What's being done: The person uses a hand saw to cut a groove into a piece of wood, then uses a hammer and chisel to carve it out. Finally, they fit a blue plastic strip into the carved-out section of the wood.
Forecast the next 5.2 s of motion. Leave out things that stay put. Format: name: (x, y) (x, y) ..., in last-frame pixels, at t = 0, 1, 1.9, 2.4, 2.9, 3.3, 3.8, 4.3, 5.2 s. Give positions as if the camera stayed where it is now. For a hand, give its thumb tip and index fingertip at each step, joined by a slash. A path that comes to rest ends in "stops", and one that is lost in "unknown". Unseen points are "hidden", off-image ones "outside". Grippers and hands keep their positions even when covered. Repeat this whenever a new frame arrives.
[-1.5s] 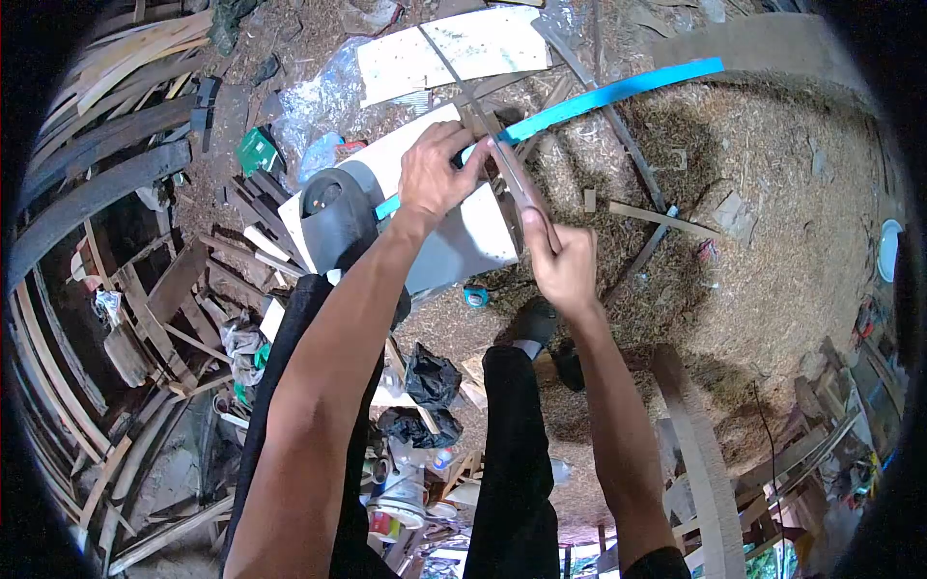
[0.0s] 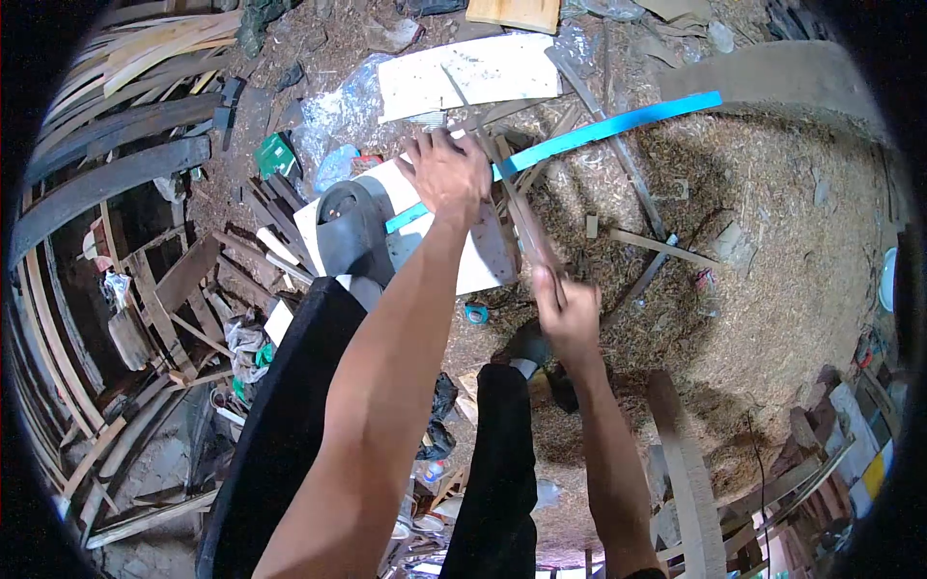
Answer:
hand saw with wooden handle: (516, 201) (518, 205) (506, 180) (504, 163) (507, 172) (546, 266) (544, 264) (547, 257) (559, 298)
right hand: (534, 273)/(549, 303) (536, 273)/(545, 299) (525, 246)/(538, 284) (524, 229)/(543, 269) (527, 236)/(540, 275) (553, 327)/(556, 350) (552, 325)/(555, 352) (557, 325)/(562, 354) (560, 342)/(563, 359)

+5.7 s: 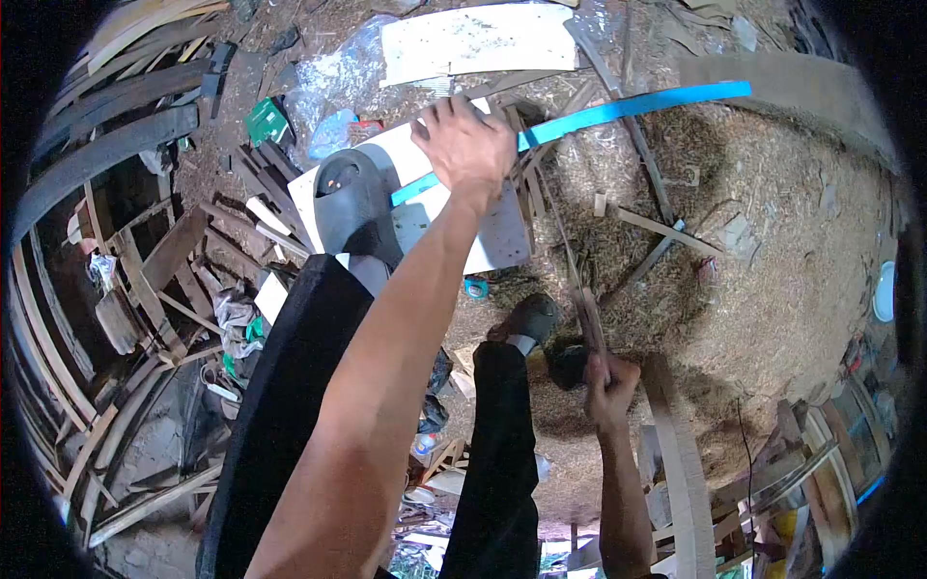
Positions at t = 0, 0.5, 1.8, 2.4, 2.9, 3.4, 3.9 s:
hand saw with wooden handle: (584, 294) (580, 284) (527, 142) (540, 178) (533, 147) stops
right hand: (590, 350)/(584, 362) (585, 334)/(582, 347) (548, 210)/(557, 251) (556, 255)/(556, 285) (557, 211)/(570, 261) (550, 213)/(554, 248) (544, 213)/(550, 245)

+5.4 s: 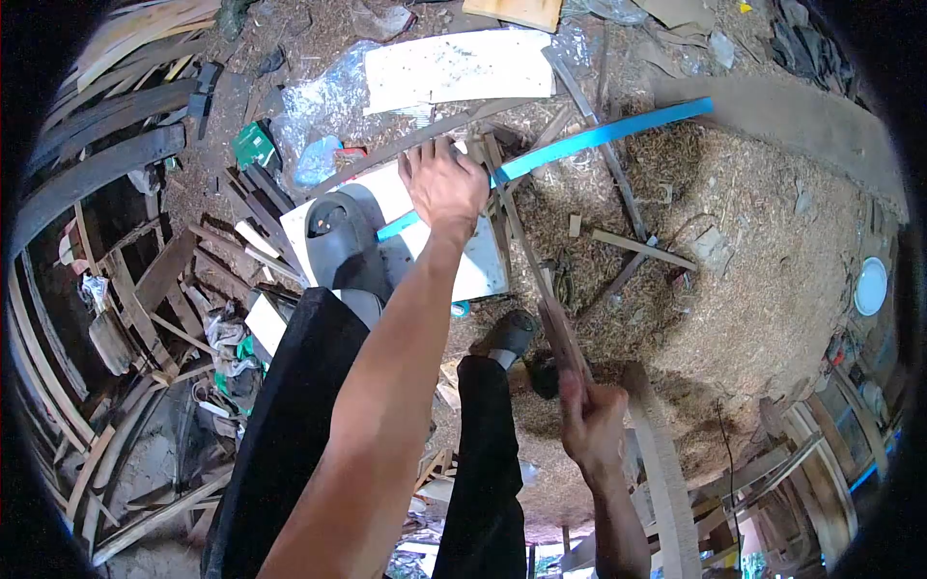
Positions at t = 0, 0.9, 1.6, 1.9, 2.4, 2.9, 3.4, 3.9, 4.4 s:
hand saw with wooden handle: (550, 305) (541, 267) (558, 303) (493, 176) (484, 161) (492, 178) (520, 234) (552, 284) (563, 309)
right hand: (560, 366)/(557, 380) (556, 335)/(553, 351) (582, 380)/(579, 396) (506, 221)/(515, 259) (493, 207)/(506, 251) (508, 227)/(517, 250) (539, 304)/(539, 314) (567, 340)/(563, 355) (573, 371)/(563, 364)

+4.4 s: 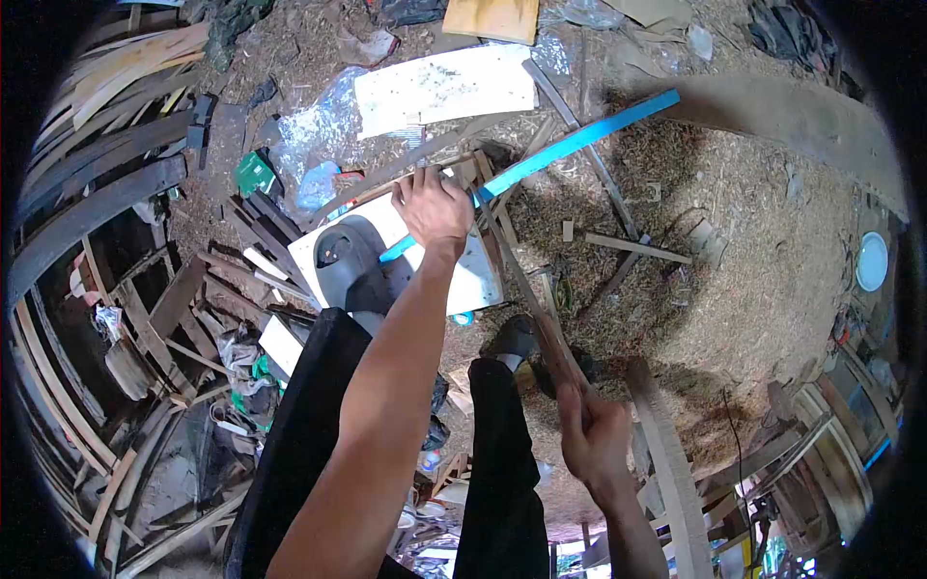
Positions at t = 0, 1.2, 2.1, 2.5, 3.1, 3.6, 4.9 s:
hand saw with wooden handle: (545, 320) (515, 286) (499, 240) (518, 308) (502, 226) (505, 231) (527, 360)
long blue strip: (532, 164) (533, 172) (540, 224) (545, 220) (554, 219) stops
left hand: (442, 181)/(436, 168) (453, 187)/(436, 169) (455, 197)/(432, 167) (459, 197)/(433, 167) (462, 197)/(435, 166) (457, 193)/(432, 163) (460, 201)/(436, 168)
right hand: (555, 374)/(548, 368) (526, 350)/(529, 379) (514, 287)/(511, 333) (525, 372)/(523, 384) (503, 281)/(506, 290) (505, 277)/(500, 291) (522, 422)/(516, 425)

